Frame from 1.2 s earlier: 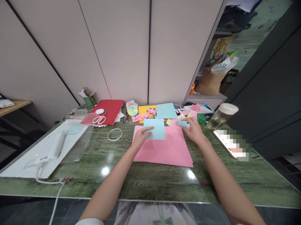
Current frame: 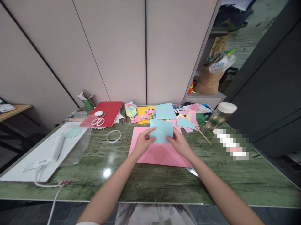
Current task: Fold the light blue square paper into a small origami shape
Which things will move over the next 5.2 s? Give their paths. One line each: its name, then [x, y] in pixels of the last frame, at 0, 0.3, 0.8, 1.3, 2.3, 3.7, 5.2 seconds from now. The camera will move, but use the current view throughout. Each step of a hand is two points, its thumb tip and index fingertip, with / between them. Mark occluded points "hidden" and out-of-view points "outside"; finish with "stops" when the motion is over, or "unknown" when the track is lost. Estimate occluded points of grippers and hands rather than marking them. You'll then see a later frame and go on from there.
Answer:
light blue square paper: [161, 131] [156, 137] [157, 144] [150, 142] [152, 135] [158, 139] [158, 143]
left hand: [156, 138]/[156, 129] [154, 134]/[151, 132] [157, 137]/[156, 138] [146, 130]/[145, 134] [146, 132]/[149, 125] [155, 140]/[156, 135] [161, 143]/[163, 145]
right hand: [168, 137]/[164, 127] [164, 150]/[155, 137] [160, 140]/[162, 143] [161, 143]/[162, 146] [167, 137]/[169, 140] [166, 145]/[164, 144] [162, 144]/[168, 146]

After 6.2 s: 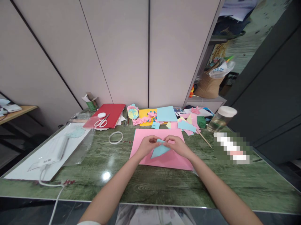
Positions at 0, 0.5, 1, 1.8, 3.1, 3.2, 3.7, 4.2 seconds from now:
light blue square paper: [160, 149] [160, 139] [160, 139] [160, 140] [160, 140] [160, 140] [158, 142] [157, 144]
left hand: [162, 144]/[161, 141] [157, 137]/[154, 132] [157, 138]/[155, 133] [156, 136]/[155, 134] [155, 136]/[154, 133] [155, 136]/[154, 133] [155, 137]/[153, 134] [154, 139]/[154, 136]
right hand: [164, 143]/[166, 145] [162, 143]/[161, 136] [163, 143]/[161, 137] [164, 142]/[162, 138] [164, 140]/[162, 136] [164, 140]/[162, 136] [167, 139]/[173, 128] [161, 162]/[155, 148]

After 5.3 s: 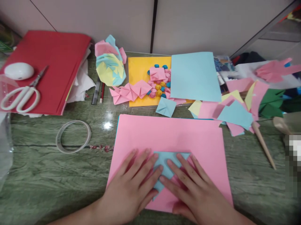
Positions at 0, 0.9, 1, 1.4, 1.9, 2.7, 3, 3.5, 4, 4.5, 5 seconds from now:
left hand: [154, 190]/[163, 169] [155, 192]/[163, 168] [155, 192]/[163, 168] [154, 190]/[162, 168] [155, 191]/[163, 169] [157, 190]/[163, 168] [156, 190]/[163, 169] [156, 190]/[163, 167] [157, 189]/[164, 168] [158, 192]/[165, 170] [152, 175]/[162, 166]
right hand: [174, 202]/[162, 179] [173, 201]/[161, 178] [173, 201]/[161, 178] [173, 199]/[161, 178] [173, 200]/[161, 179] [172, 198]/[160, 177] [172, 198]/[160, 177] [173, 199]/[160, 177] [172, 199]/[160, 175] [181, 198]/[175, 190] [185, 199]/[176, 195]

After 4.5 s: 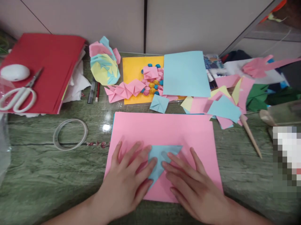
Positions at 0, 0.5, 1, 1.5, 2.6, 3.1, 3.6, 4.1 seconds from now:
left hand: [152, 182]/[158, 162] [147, 167]/[155, 158] [146, 168]/[155, 159] [150, 173]/[155, 160] [150, 194]/[154, 159] [149, 193]/[159, 165] [148, 193]/[159, 166] [147, 192]/[158, 165]
right hand: [173, 186]/[168, 179] [178, 187]/[169, 185] [178, 190]/[168, 186] [173, 203]/[165, 203] [177, 200]/[161, 191] [190, 190]/[174, 178] [200, 177]/[188, 167] [199, 179]/[184, 161]

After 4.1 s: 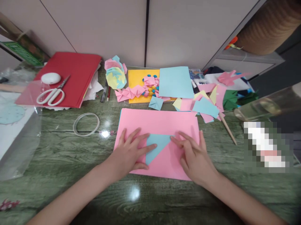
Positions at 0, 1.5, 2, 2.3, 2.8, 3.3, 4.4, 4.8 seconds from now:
light blue square paper: [157, 144] [156, 153] [157, 153] [155, 151] [166, 157] [162, 161] [160, 166] [164, 161]
left hand: [147, 167]/[155, 146] [145, 191]/[147, 179] [151, 184]/[149, 177] [151, 161]/[149, 153] [156, 158]/[148, 131] [152, 159]/[153, 147] [147, 165]/[149, 150] [152, 165]/[154, 155]
right hand: [185, 155]/[175, 142] [176, 168]/[164, 152] [170, 151]/[172, 141] [159, 153]/[159, 134] [187, 159]/[182, 161] [186, 160]/[182, 165] [182, 174]/[173, 176] [179, 168]/[177, 166]

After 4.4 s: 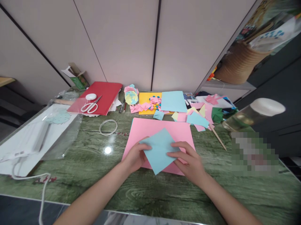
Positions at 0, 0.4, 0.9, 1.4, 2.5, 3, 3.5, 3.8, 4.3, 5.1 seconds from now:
light blue square paper: [160, 151] [163, 147] [166, 155] [166, 152] stops
left hand: [151, 148]/[153, 141] [155, 147]/[157, 143] [159, 151]/[167, 152] [162, 157]/[161, 149] [158, 150]/[158, 145] [157, 150]/[156, 143] [156, 149]/[154, 143] [156, 149]/[154, 143] [155, 149]/[154, 144] [154, 147]/[154, 143]
right hand: [175, 157]/[169, 155] [173, 153]/[172, 151] [169, 153]/[174, 152] [171, 150]/[171, 150] [177, 145]/[179, 153] [177, 145]/[183, 154] [178, 145]/[187, 155] [177, 145]/[188, 155] [177, 146]/[182, 153] [177, 147]/[176, 144]

